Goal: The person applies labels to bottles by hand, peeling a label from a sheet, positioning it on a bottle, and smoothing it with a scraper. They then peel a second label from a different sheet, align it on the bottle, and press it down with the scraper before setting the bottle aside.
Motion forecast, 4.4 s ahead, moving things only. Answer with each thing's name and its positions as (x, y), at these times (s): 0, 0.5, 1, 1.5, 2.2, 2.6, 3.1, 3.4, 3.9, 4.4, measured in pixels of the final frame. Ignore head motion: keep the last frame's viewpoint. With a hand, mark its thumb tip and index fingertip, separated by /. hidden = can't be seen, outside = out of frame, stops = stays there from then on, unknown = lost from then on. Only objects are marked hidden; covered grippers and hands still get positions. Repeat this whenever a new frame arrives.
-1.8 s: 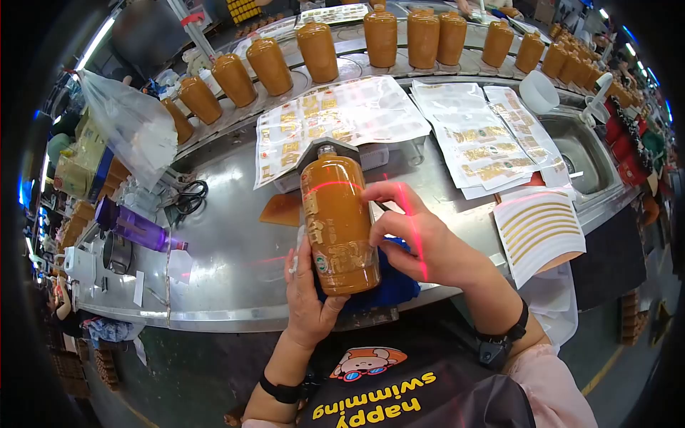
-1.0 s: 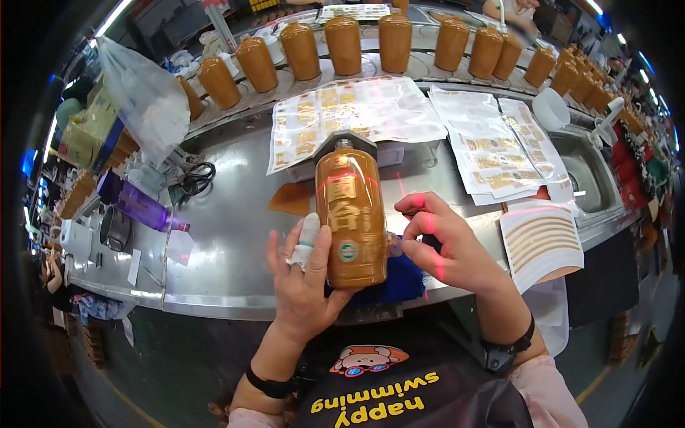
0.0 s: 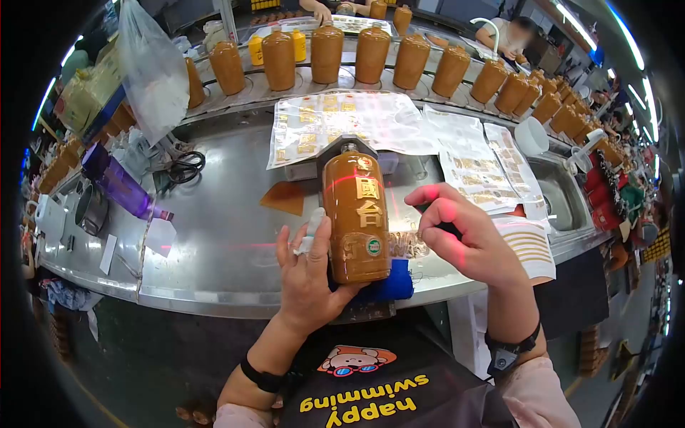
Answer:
clear decal strip with gold pattern and green seal: (376, 246) (294, 264) (207, 301) (257, 294) (421, 284) (456, 280) (451, 295) (454, 295) (542, 201) (542, 204)
dark green plastic scraper: (449, 229) hidden hidden hidden (477, 250) (497, 268) (499, 295) (504, 290) hidden hidden
left hand: (368, 281)/(325, 220) (324, 294)/(321, 235) (210, 275)/(225, 232) (257, 277)/(262, 272) (409, 324)/(411, 286) (399, 392)/(398, 385) (393, 348)/(379, 354) (409, 358)/(396, 368) (361, 358)/(358, 355) (313, 340)/(313, 339)
right hand: (424, 235)/(427, 237) (283, 233)/(285, 228) (193, 275)/(199, 267) (278, 269)/(277, 235) (455, 270)/(459, 264) (480, 280)/(478, 274) (485, 294)/(489, 293) (486, 301)/(491, 299) (567, 192)/(564, 195) (547, 219)/(548, 218)

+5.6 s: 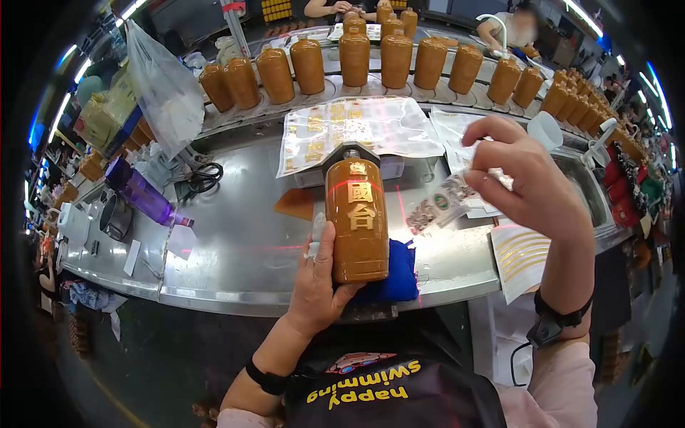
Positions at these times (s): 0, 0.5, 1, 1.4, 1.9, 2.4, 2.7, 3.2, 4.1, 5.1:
clear decal strip with gold pattern and green seal: (441, 202) (359, 236) (363, 250) (360, 249) stops
dark green plastic scraper: hidden (456, 208) (433, 239) (425, 239) (424, 240) (418, 243) (403, 239) (399, 240) (409, 238) (399, 247)
left hand: (367, 285)/(329, 225) (331, 255)/(331, 256) (332, 249)/(330, 255) (332, 244)/(327, 254) unknown
right hand: (473, 179)/(488, 175) (417, 214)/(429, 211) (412, 245)/(415, 249) (405, 245)/(413, 255) (401, 246)/(405, 247) (398, 247)/(401, 248) (386, 248)/(386, 210) (377, 257)/(383, 206) (383, 268)/(388, 207) (385, 282)/(370, 244)

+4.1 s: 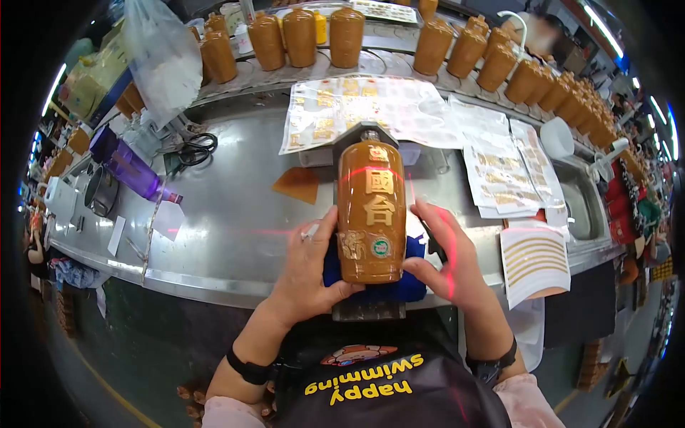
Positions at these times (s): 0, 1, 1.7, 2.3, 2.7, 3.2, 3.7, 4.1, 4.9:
clear decal strip with gold pattern and green seal: (377, 247) (373, 247) (365, 247) (368, 245) (373, 246) (378, 247) (383, 247) (391, 248) (372, 252)
dark green plastic scraper: (432, 242) (420, 250) (442, 245) (440, 244) (413, 247) (423, 249) (429, 258) (427, 258) (404, 286)
left hand: (363, 289)/(333, 209) (358, 284)/(332, 233) (377, 287)/(334, 216) (376, 268)/(336, 197) (389, 289)/(338, 210) (386, 276)/(412, 250) (392, 285)/(371, 224) (391, 283)/(384, 231) (368, 280)/(338, 222)
right hand: (400, 271)/(413, 205) (399, 285)/(391, 245) (414, 274)/(415, 240) (417, 244)/(422, 233) (411, 230)/(416, 221) (425, 234)/(426, 222) (428, 248)/(420, 232) (425, 249)/(418, 232) (401, 295)/(395, 276)

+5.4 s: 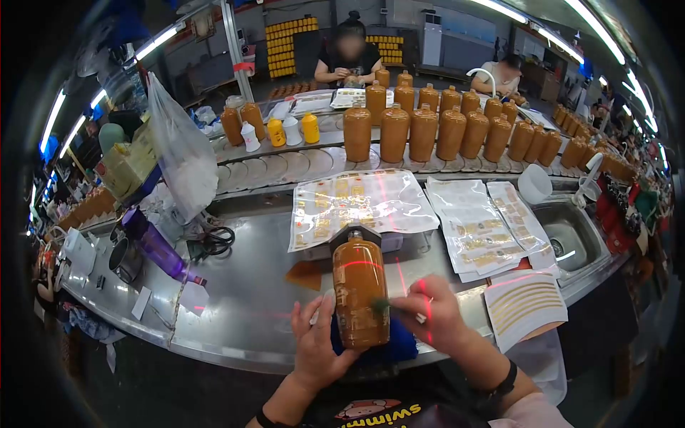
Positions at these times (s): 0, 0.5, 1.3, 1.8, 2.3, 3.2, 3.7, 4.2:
dark green plastic scraper: (385, 306) (408, 297) (387, 312) (418, 306) (366, 356) (372, 363) (371, 362) (373, 356)
left hand: (367, 347)/(326, 298) (370, 344)/(335, 295) (370, 348)/(359, 317) (365, 314)/(367, 279) (363, 344)/(331, 294) (369, 345)/(331, 294) stops
right hand: (393, 313)/(391, 298) (400, 299)/(402, 292) (391, 312)/(390, 301) (416, 296)/(416, 294) (376, 356)/(367, 342) (376, 367)/(370, 357) (380, 364)/(368, 353) (381, 344)/(375, 337)

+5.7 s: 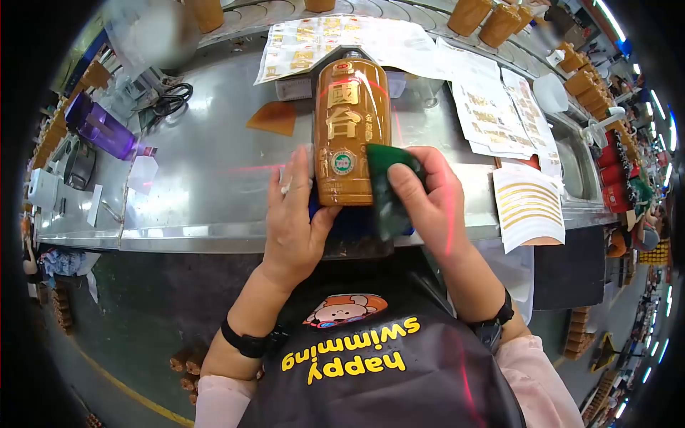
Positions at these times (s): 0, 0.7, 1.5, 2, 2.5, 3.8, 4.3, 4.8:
brown ceramic bottle with gold characters: (351, 131) (350, 126) (352, 127) (351, 127) (350, 126) (350, 127) (379, 117) (367, 126)
clear decal strip with gold pattern and green seal: (344, 163) (361, 164) (362, 165) (360, 167) (359, 167) (352, 165) (386, 156) (377, 158)
dark green plastic scraper: (392, 186) (417, 193) (409, 193) (415, 196) (422, 194) (436, 192) (440, 189) (424, 194)
left hand: (337, 203)/(304, 151) (347, 212)/(309, 136) (337, 169)/(314, 120) (303, 158)/(310, 122) (303, 150)/(308, 123) (313, 161)/(305, 156) (351, 155)/(356, 136) (332, 153)/(330, 124)
right hand: (395, 169)/(399, 159) (417, 175)/(414, 161) (407, 177)/(405, 165) (413, 178)/(411, 167) (423, 178)/(419, 165) (440, 173)/(436, 160) (440, 188)/(431, 156) (414, 221)/(399, 186)

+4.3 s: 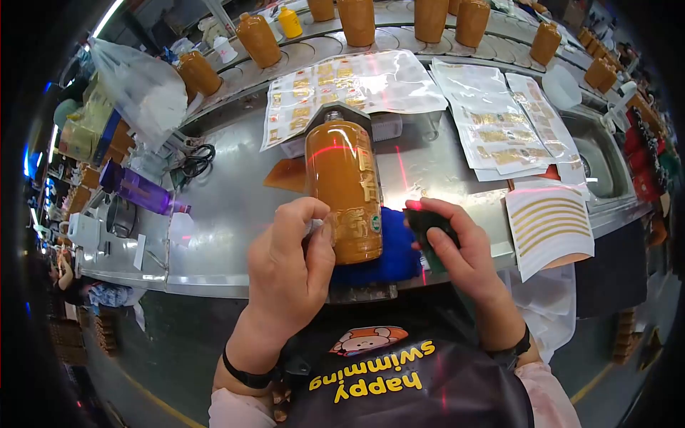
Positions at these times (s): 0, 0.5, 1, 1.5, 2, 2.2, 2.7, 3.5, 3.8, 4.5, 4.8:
clear decal strip with gold pattern and green seal: (355, 225) (354, 224) (348, 224) (351, 224) (344, 225) (344, 224) (342, 226) (339, 224) (338, 224) (337, 225) (342, 214)
dark green plastic scraper: (430, 235) (412, 245) (403, 247) (410, 249) (405, 247) (405, 247) (405, 248) (404, 224) (400, 222) (400, 230) (407, 222)
left hand: (323, 229)/(322, 215) (309, 229)/(301, 206) (301, 229)/(292, 209) (304, 225)/(298, 203) (292, 228)/(289, 206) (293, 227)/(288, 207) (293, 227)/(288, 207) (307, 227)/(290, 197) (306, 224)/(294, 199) (308, 234)/(289, 193) (353, 261)/(354, 218)
right hand: (430, 235)/(419, 204) (408, 269)/(381, 244) (399, 269)/(367, 247) (404, 269)/(376, 244) (399, 267)/(372, 238) unknown

